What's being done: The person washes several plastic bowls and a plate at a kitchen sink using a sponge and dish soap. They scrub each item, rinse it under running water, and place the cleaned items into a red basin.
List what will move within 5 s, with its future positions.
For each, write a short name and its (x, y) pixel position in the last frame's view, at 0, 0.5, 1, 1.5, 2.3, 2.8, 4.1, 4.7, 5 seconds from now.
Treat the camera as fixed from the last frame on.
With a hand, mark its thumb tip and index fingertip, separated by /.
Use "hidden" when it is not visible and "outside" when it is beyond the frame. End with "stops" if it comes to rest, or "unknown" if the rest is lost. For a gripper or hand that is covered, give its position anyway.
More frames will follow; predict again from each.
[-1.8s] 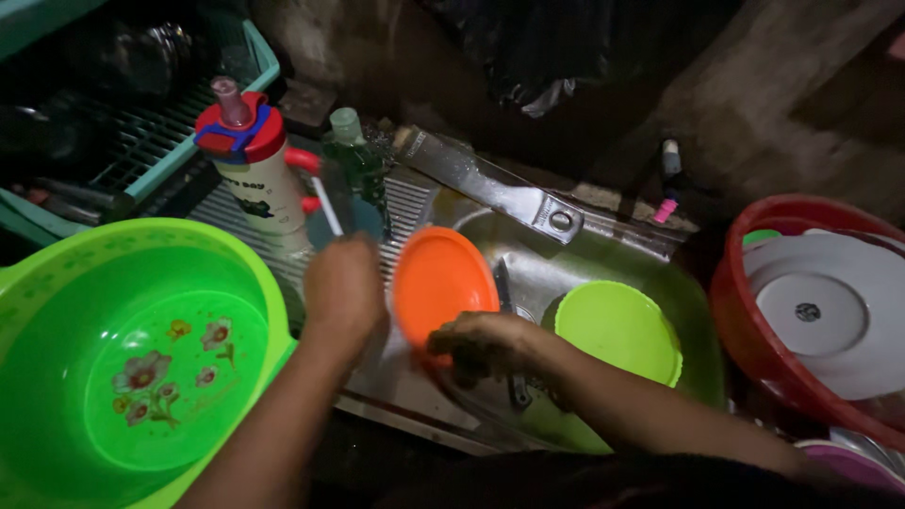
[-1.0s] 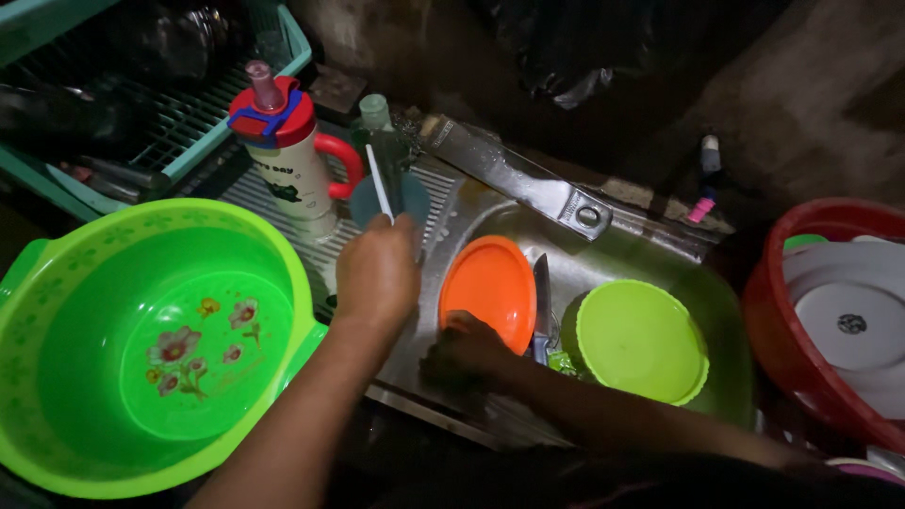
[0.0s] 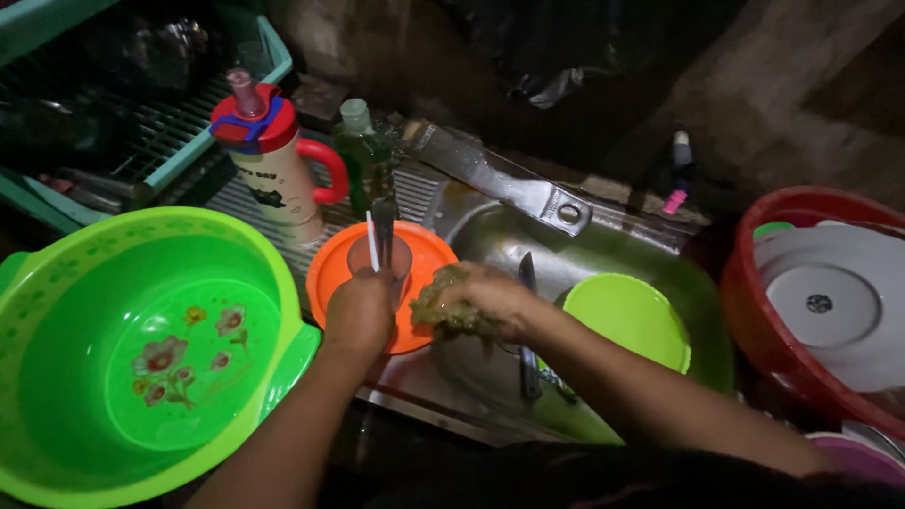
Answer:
large green basin with flower print: (146, 356) (143, 362) (137, 379) (228, 360) hidden outside (841, 275) (720, 204) (722, 233)
clear plastic cup with utensils: (380, 266) (417, 251) stops
olive green scrubbing sponge: (450, 303) (460, 286) (437, 305) (453, 308) (613, 219) (730, 154) (722, 175) (687, 265) (772, 306)
left hand: (384, 290)/(389, 280) (334, 281)/(305, 243) (297, 283)/(269, 270) (221, 274)/(180, 255) (577, 90)/(559, 33) (681, 237)/(696, 184) (658, 247)/(682, 207) (553, 171)/(564, 166) (510, 183)/(534, 191)
right hand: (439, 300)/(429, 283) (448, 269)/(434, 265) (438, 270)/(417, 276) (453, 271)/(422, 272) outside (750, 140)/(755, 110) (718, 141)/(699, 156) (676, 286)/(707, 244) (830, 293)/(809, 266)

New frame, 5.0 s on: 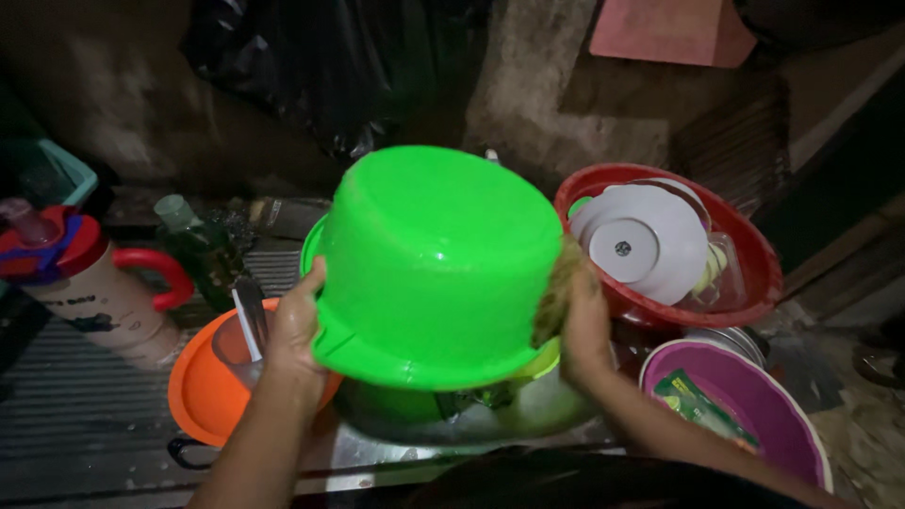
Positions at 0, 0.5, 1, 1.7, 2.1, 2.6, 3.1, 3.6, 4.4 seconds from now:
large green basin with flower print: (436, 269) (437, 331) (418, 305) (404, 295) (434, 301) (427, 303) (434, 332) stops
olive green scrubbing sponge: (557, 290) (534, 215) (462, 316) (463, 298) (506, 212) (496, 246) (411, 272) (512, 216) (481, 182)
left hand: (320, 260)/(350, 259) (398, 266)/(410, 227) (384, 246)/(385, 218) (351, 239)/(358, 209) (369, 246)/(374, 215) (369, 253)/(373, 222) (401, 266)/(413, 231) (402, 279)/(414, 239) (425, 282)/(436, 263)
right hand: (584, 267)/(568, 250) (518, 198)/(510, 219) (479, 326)/(473, 277) (485, 297)/(473, 249) (519, 202)/(525, 181) (509, 235)/(511, 210) (390, 271)/(373, 226) (485, 206)/(485, 212) (478, 166)/(469, 170)

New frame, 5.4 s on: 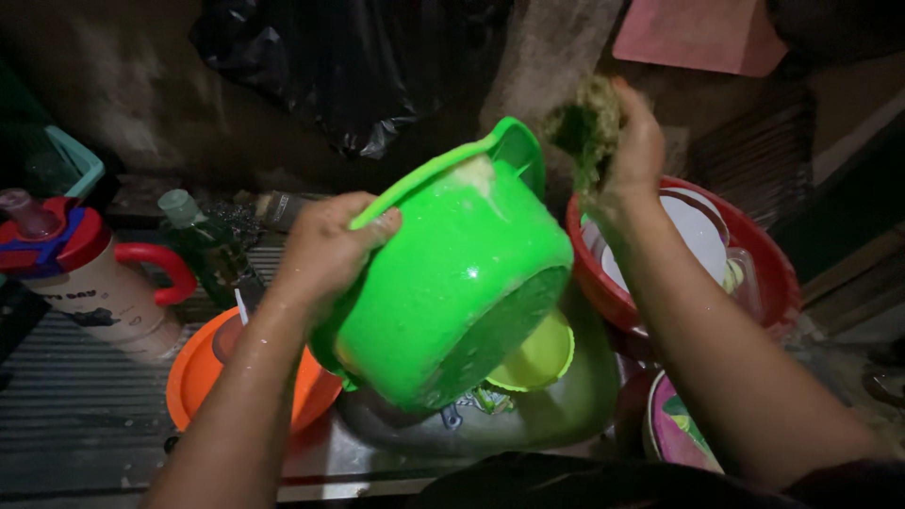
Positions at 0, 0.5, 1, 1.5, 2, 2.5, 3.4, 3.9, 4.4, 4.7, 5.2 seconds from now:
large green basin with flower print: (445, 276) (470, 262) (447, 240) (442, 266) (456, 267) (427, 260) (480, 317) (503, 275) (499, 271) (481, 279) (444, 262)
olive green scrubbing sponge: (587, 130) (582, 145) (591, 183) (503, 222) (479, 345) (554, 256) (457, 149) (359, 240) (392, 240) (386, 304) (442, 326)
left hand: (394, 218)/(401, 222) (363, 194)/(378, 200) (295, 206)/(315, 206) (357, 214)/(365, 243) (402, 309)/(409, 296) (359, 318)/(372, 297) (403, 347)/(411, 303) (414, 317)/(429, 297) (409, 327)/(421, 314) (401, 330)/(413, 317) (393, 331)/(394, 294)
right hand: (622, 84)/(598, 89) (592, 124)/(574, 131) (591, 191)/(561, 203) (486, 217)/(497, 193) (497, 349)/(458, 322) (575, 294)/(544, 271) (459, 160)/(466, 142) (359, 242)/(367, 212) (390, 236)/(381, 238) (393, 343)/(380, 309) (433, 334)/(441, 296)

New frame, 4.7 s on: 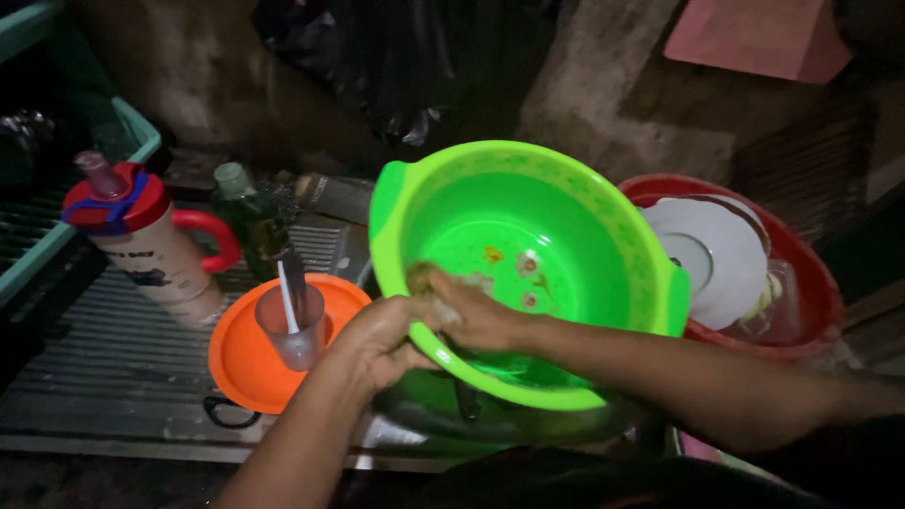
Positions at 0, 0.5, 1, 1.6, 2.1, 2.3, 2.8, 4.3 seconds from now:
large green basin with flower print: (526, 271) (490, 251) (498, 264) (508, 272) (516, 268) (512, 289) (478, 285) (513, 340)
olive green scrubbing sponge: (427, 287) (478, 314) (534, 246) (546, 248) (464, 332) (463, 212) (569, 220) (732, 440)
left hand: (442, 313)/(453, 302) (435, 314)/(436, 278) (447, 320)/(449, 286) (442, 320)/(439, 276) (460, 331)/(449, 285) (466, 346)/(461, 305) (430, 345)/(421, 308) (457, 376)/(464, 364)
right hand: (430, 326)/(419, 292) (467, 321)/(477, 285) (513, 265)/(512, 235) (568, 280)/(548, 265) (436, 328)/(436, 325) (436, 232)/(433, 237) (580, 193)/(554, 198) (670, 346)/(680, 348)

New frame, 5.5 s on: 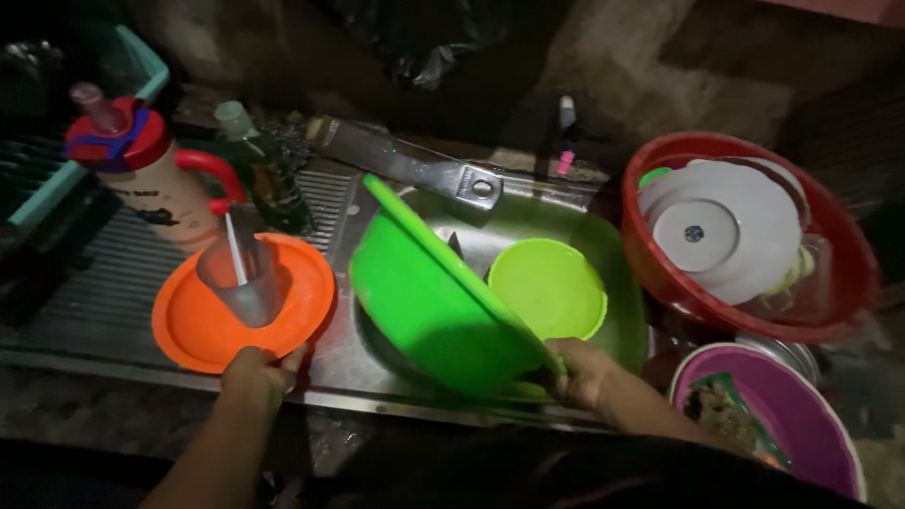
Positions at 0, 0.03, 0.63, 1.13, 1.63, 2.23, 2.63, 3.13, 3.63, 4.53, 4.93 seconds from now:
large green basin with flower print: (438, 304) (434, 305) (432, 280) (430, 276) (427, 276) (432, 272) (431, 270) (431, 275) (427, 276) (419, 280) (419, 280)
green and white plastic sachet: hidden hidden (512, 346) (512, 346) (512, 346) (512, 346) (512, 346) (512, 346) (495, 357) (467, 253) (335, 309)
left hand: (268, 345)/(276, 338) (269, 346)/(279, 340) (416, 268)/(377, 250) (391, 264)/(385, 234) (381, 260)/(376, 233) (381, 258)/(365, 232) (392, 251)/(377, 232) (406, 246)/(390, 225) (402, 247)/(386, 227) (458, 255)/(455, 251) (330, 318)/(333, 315)
right hand: (540, 349)/(532, 347) (531, 351)/(523, 348) (448, 370)/(446, 364) (537, 290)/(540, 295) (481, 245)/(471, 235) (523, 260)/(518, 259) (554, 340)/(550, 341) (495, 364)/(493, 364) (498, 373)/(498, 374) (502, 278)/(473, 259) (474, 284)/(462, 288)

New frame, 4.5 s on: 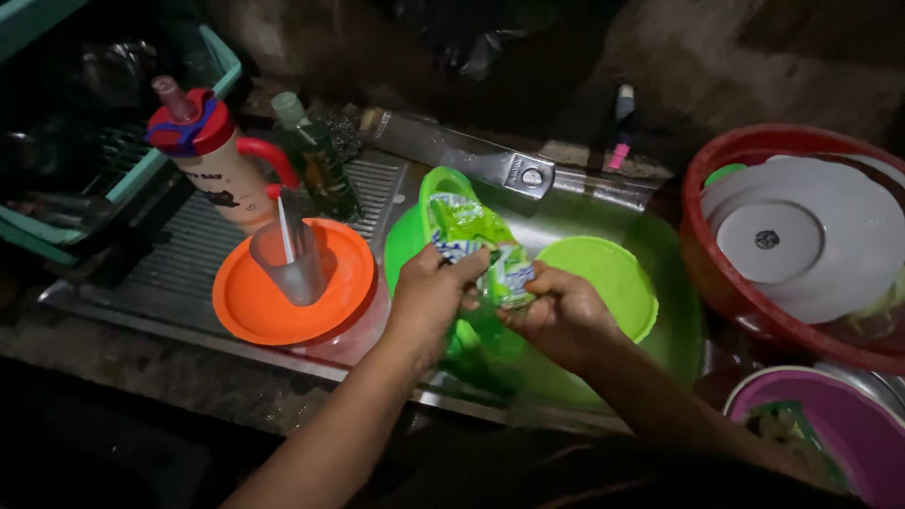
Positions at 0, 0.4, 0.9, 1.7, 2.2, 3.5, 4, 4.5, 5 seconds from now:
large green basin with flower print: (460, 318) (460, 318) (460, 318) (476, 263) (480, 255) (532, 283) (544, 283) (526, 281) (500, 256)
small lime green bowl: (601, 287) (601, 287) (601, 287) (592, 299) (588, 303) (675, 211) (680, 205) (689, 200) (692, 208)
green and white plastic sachet: (481, 252) (362, 297) (337, 356) (325, 343) (325, 343) (325, 343) hidden hidden hidden
left hand: (486, 252)/(486, 248) (365, 305)/(370, 303) (335, 359)/(341, 354) (437, 260)/(416, 249) (452, 257)/(428, 237) (543, 197)/(530, 194) (537, 222)/(542, 211) (540, 216)/(543, 196) (452, 182)/(450, 196)
right hand: (535, 279)/(507, 257) (505, 283)/(495, 286) (534, 289)/(526, 292) (597, 331)/(588, 339) (584, 360)/(587, 360) (722, 281)/(720, 273) (730, 278)/(729, 271) (739, 274)/(732, 267) (741, 277)/(732, 270)

